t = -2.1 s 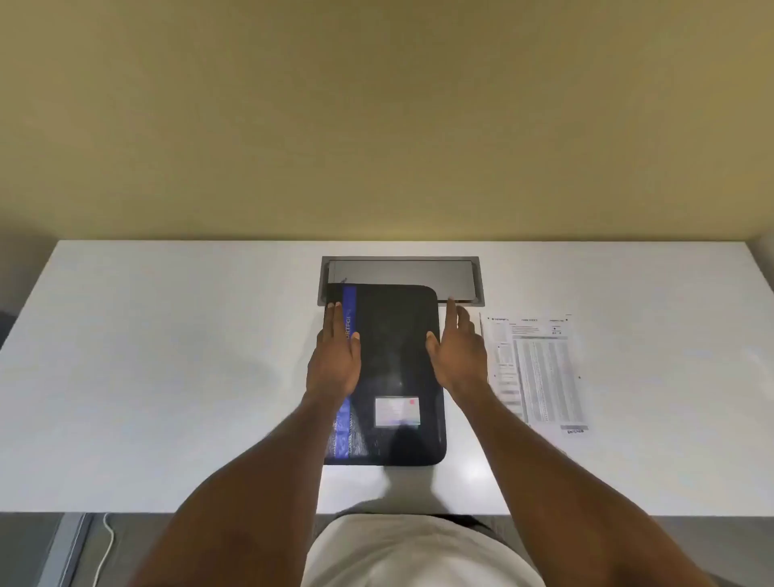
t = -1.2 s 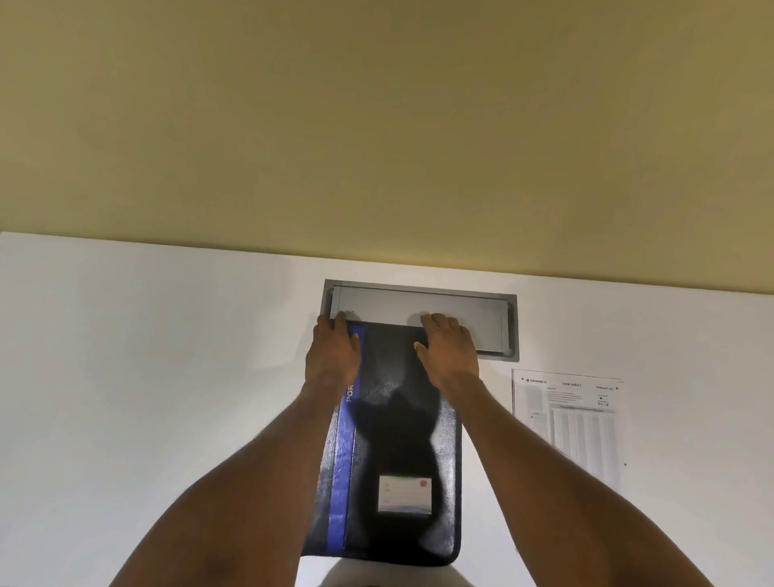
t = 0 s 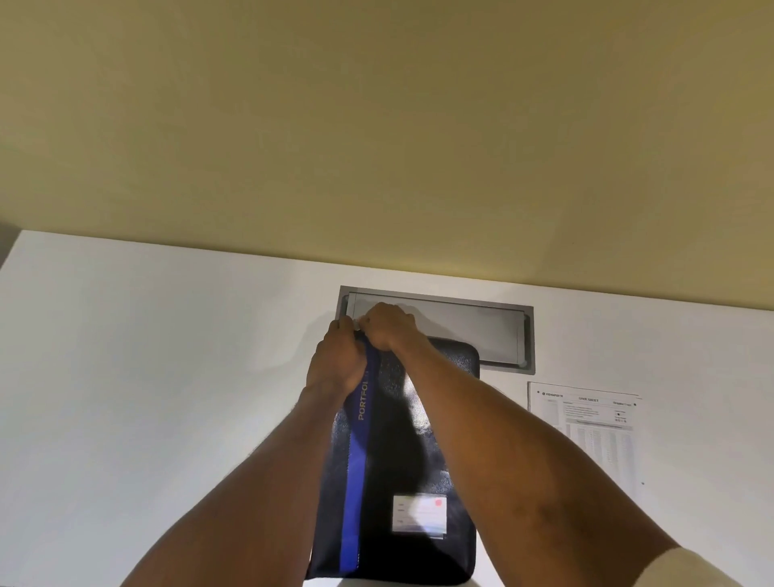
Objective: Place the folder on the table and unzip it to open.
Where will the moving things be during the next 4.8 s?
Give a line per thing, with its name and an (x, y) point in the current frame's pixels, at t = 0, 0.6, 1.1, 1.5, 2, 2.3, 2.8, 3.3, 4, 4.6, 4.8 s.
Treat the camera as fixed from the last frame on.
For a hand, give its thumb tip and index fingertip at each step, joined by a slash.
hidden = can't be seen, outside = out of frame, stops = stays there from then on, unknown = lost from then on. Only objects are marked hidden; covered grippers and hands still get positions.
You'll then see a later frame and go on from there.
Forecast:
left hand: (352, 338)/(354, 335) (361, 339)/(358, 339) (369, 336)/(346, 329) (369, 331)/(352, 329) (368, 336)/(351, 330) (395, 392)/(390, 357) outside/(434, 501) outside/(426, 502) outside/(433, 507) outside/(446, 509) outside/(446, 515)
right hand: (361, 318)/(372, 329) (366, 328)/(377, 320) (463, 335)/(472, 326) (485, 369)/(493, 366) (483, 441)/(490, 441) (489, 446)/(482, 444) (496, 448)/(481, 452) (492, 462)/(482, 458) outside/(473, 581) outside outside

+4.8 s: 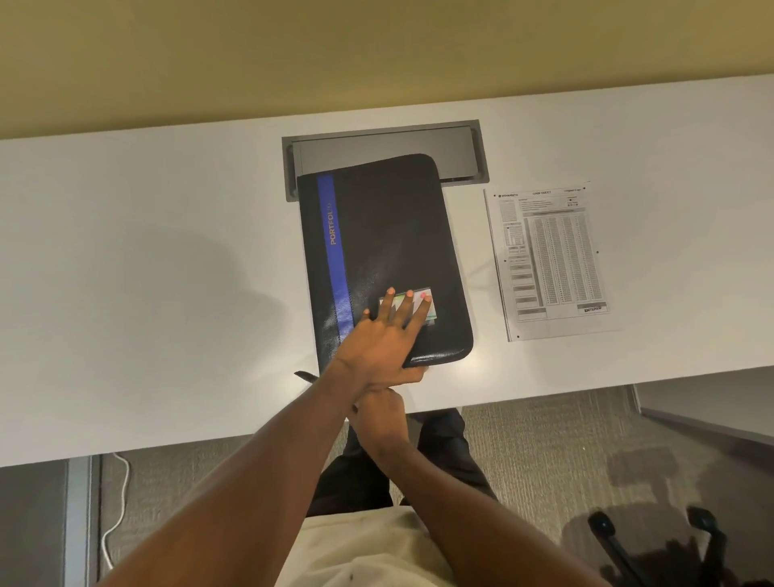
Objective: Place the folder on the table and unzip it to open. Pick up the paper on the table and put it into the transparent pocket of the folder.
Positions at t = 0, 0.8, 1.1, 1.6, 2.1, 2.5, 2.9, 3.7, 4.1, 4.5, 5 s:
black zip portfolio folder with blue stripe: (383, 261) (376, 260) (362, 280) (306, 281) stops
left hand: (427, 368)/(423, 301) (416, 342)/(399, 282) (359, 206)/(328, 166) (184, 240)/(158, 196) (171, 323)/(155, 301) (192, 331)/(179, 315) (192, 310)/(183, 299) (477, 248)/(460, 221) (517, 266)/(498, 238) (528, 254)/(490, 232) (521, 247)/(505, 252)
right hand: (347, 396)/(354, 403) (447, 281)/(446, 269) (365, 287)/(363, 263) (369, 310)/(380, 271) (378, 332)/(382, 291) (378, 333)/(381, 290) (380, 310)/(382, 267) (556, 245)/(567, 206) (596, 255)/(604, 238) (591, 252)/(603, 251) (593, 250)/(613, 249)

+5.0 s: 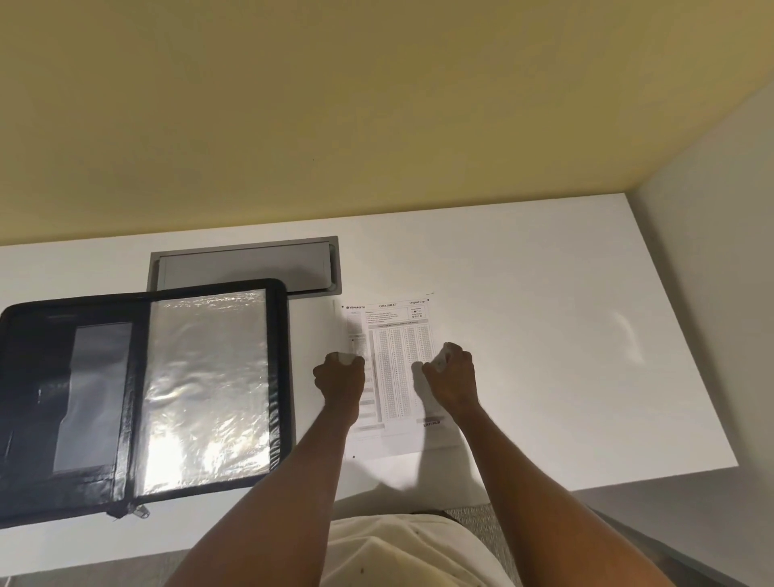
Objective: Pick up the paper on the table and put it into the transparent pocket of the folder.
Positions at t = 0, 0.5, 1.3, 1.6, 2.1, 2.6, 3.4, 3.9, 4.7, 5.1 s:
black zip portfolio folder with blue stripe: (135, 397) (135, 397) (135, 397) (135, 397) (135, 397) (135, 397) (134, 399) (141, 415) (147, 418) (147, 418)
printed white paper sheets: (391, 373) (387, 365) (371, 330) (380, 336) (390, 332) (311, 350) (229, 381) (247, 372) (264, 306) (262, 296)
left hand: (358, 361)/(349, 363) (341, 357)/(342, 343) (329, 329)/(333, 313) (345, 338)/(343, 318) (357, 343)/(352, 323) (288, 365)/(293, 339) (148, 425)/(125, 363) (158, 454)/(121, 388) (155, 326)/(164, 325) (161, 333)/(160, 330)
right hand: (422, 367)/(439, 366) (425, 356)/(442, 344) (410, 337)/(404, 333) (409, 342)/(406, 335) (413, 344)/(410, 335) (352, 350)/(347, 337) (253, 374)/(252, 359) (271, 372)/(267, 369) (282, 314)/(283, 314) (280, 301)/(281, 301)

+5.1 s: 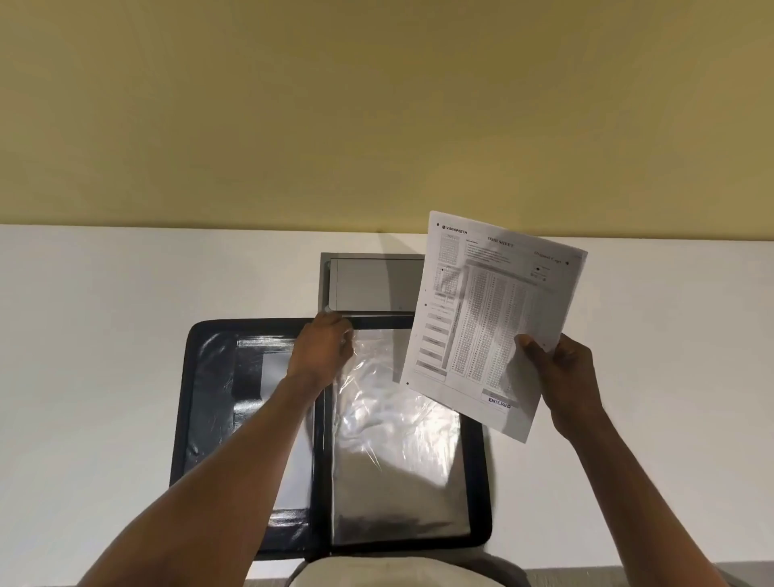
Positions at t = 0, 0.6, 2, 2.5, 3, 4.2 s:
printed white paper sheets: (486, 326) (442, 264) (372, 277) (368, 263) (363, 270) (378, 290)
left hand: (347, 344)/(347, 342) (382, 349)/(381, 339) (398, 354)/(403, 351) (448, 349)/(443, 347) (435, 343)/(438, 341) (430, 380)/(437, 368)
right hand: (524, 338)/(517, 336) (487, 267)/(483, 276) (412, 265)/(424, 282) (403, 255)/(400, 252) (390, 258)/(386, 249) (405, 284)/(406, 277)

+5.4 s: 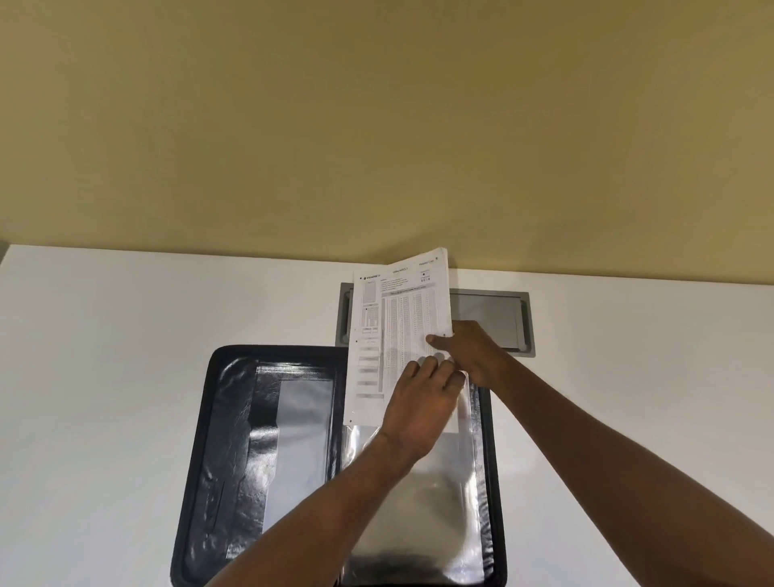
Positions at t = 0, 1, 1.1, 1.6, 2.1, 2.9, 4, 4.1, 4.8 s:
printed white paper sheets: (399, 345) (401, 378) (401, 384) (402, 397) (403, 410) (407, 455) (416, 475) stops
left hand: (439, 403)/(453, 382) (458, 382)/(467, 369) (460, 379)/(469, 367) (458, 379)/(466, 372) (462, 375)/(464, 368) (464, 375)/(469, 364) (373, 378)/(378, 362) (375, 376)/(381, 358) (376, 369)/(374, 370)
right hand: (428, 340)/(426, 332) (456, 354)/(456, 356) (457, 356)/(459, 361) (458, 342)/(458, 342) (453, 334)/(449, 330) (427, 323)/(437, 357) (459, 373)/(461, 375) (455, 375)/(457, 375) (454, 376)/(452, 368)

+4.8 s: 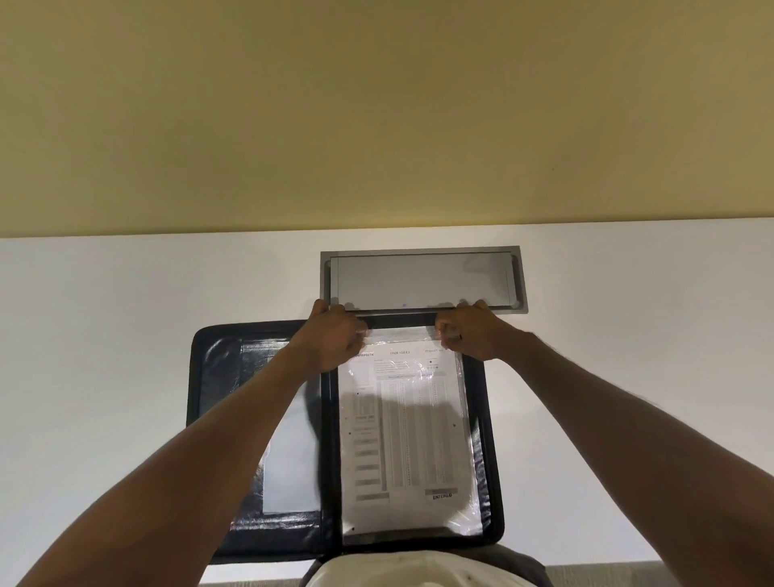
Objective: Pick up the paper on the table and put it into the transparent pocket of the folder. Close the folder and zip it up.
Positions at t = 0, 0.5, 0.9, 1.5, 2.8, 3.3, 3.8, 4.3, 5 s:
black zip portfolio folder with blue stripe: (333, 433) (333, 433) (335, 431) (336, 434) (337, 437) (354, 434) (366, 464) (440, 496) (447, 428)
left hand: (362, 338)/(360, 339) (362, 336)/(364, 333) (364, 331)/(362, 335) (369, 357)/(374, 345) (218, 418)/(199, 408) (210, 390)/(202, 392) (254, 370)/(251, 356) (411, 374)/(397, 346) (444, 475)/(440, 416)
right hand: (443, 339)/(441, 331) (445, 334)/(446, 334) (453, 329)/(451, 329) (407, 383)/(401, 373) (472, 475)/(496, 462) (489, 463)/(517, 448) (432, 477)/(457, 432) (400, 531)/(403, 477) (520, 481)/(526, 443)

